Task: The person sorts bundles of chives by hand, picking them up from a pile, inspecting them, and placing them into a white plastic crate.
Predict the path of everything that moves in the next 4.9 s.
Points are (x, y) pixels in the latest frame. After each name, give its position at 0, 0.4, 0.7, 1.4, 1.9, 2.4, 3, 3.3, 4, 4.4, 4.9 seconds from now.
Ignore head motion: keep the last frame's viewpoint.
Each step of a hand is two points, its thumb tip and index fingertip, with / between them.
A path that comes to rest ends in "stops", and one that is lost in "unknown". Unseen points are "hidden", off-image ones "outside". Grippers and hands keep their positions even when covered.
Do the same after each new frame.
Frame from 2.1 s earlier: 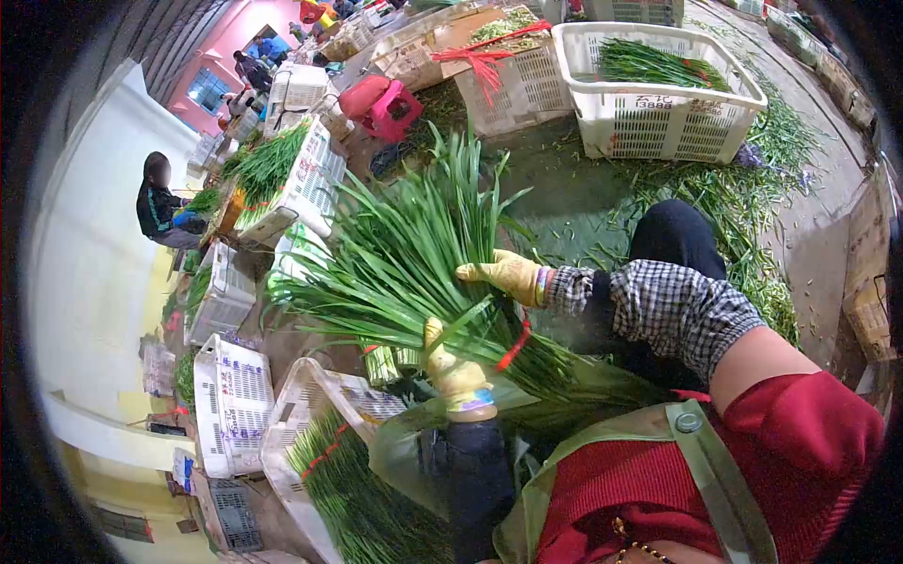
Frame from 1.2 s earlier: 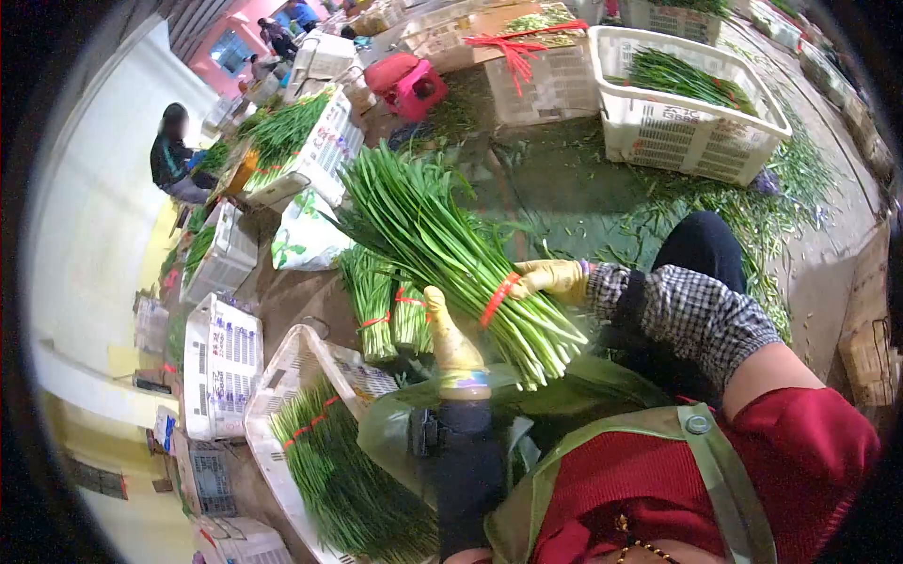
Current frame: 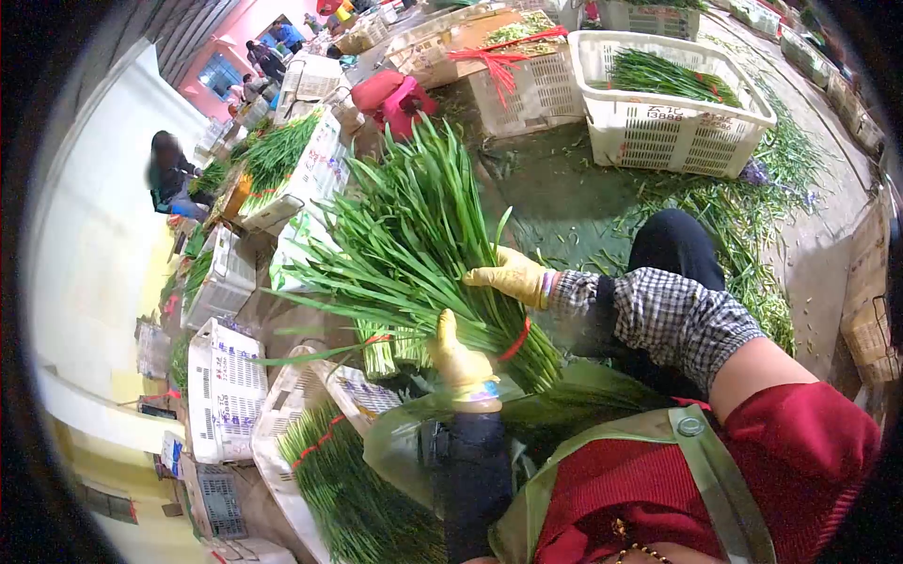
chive bundle with red tie: (437, 268) (443, 264) (455, 264) (447, 256) (450, 262) (461, 264) (456, 269) (443, 284) (493, 281) (481, 291) (463, 307)
left hand: (445, 310)/(434, 301) (446, 310)/(438, 299) (461, 303)/(433, 292) (494, 310)/(475, 293) (498, 314)/(472, 298) (505, 315)/(461, 301) (492, 313)/(466, 303) (476, 310)/(456, 301) (449, 312)/(448, 308) (458, 312)/(490, 296) (449, 310)/(465, 291)
right hand: (463, 282)/(456, 266) (464, 275)/(456, 266) (469, 259)/(466, 254) (463, 270)/(471, 250) (470, 257)/(498, 180) (481, 214)/(475, 198) (544, 153)/(549, 154) (530, 226)/(539, 202) (489, 272)/(486, 294) (480, 310)/(495, 302) (486, 239)/(487, 238)

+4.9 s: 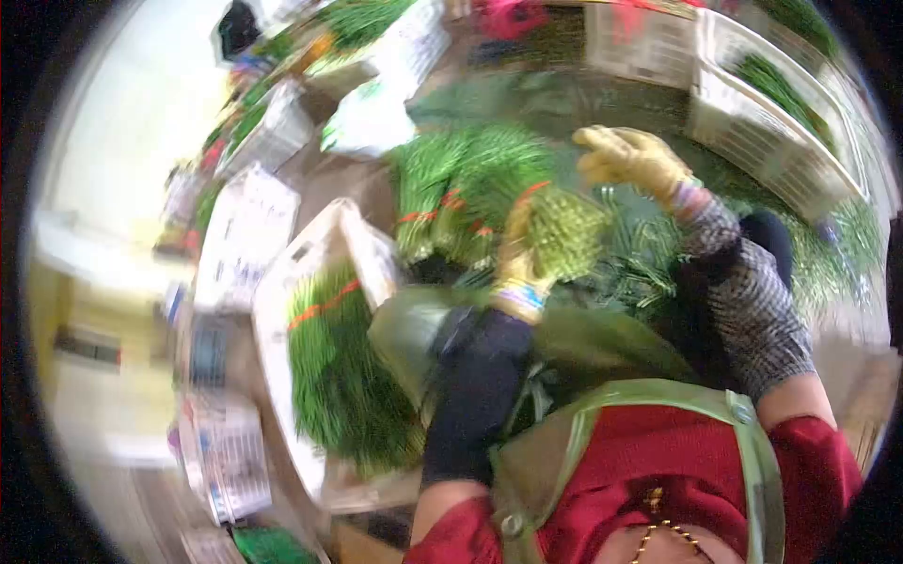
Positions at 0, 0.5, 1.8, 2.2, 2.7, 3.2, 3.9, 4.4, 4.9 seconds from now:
chive bundle with red tie: (533, 204) (298, 211) (383, 365) (379, 372) (362, 363) (362, 363) hidden hidden hidden
chive bundle with red tie: (473, 183) (473, 183) (473, 183) (473, 183) (478, 179) (476, 176) (512, 122) (475, 179) (502, 137)
left hand: (520, 201)/(543, 188) (299, 277)/(320, 256) (414, 388)/(380, 372) (415, 383)/(385, 371) (431, 394)/(407, 383) (431, 393)/(412, 383) (380, 278)/(384, 248) (453, 187)/(478, 177) (541, 203)/(532, 188)
right hand: (588, 141)/(583, 144) (577, 167)/(567, 168) (564, 229)/(564, 219) (524, 237)/(532, 231) (440, 215)/(473, 215) (445, 206)/(462, 210) (537, 180)/(534, 172) (581, 175)/(574, 175) (534, 193)/(574, 126)

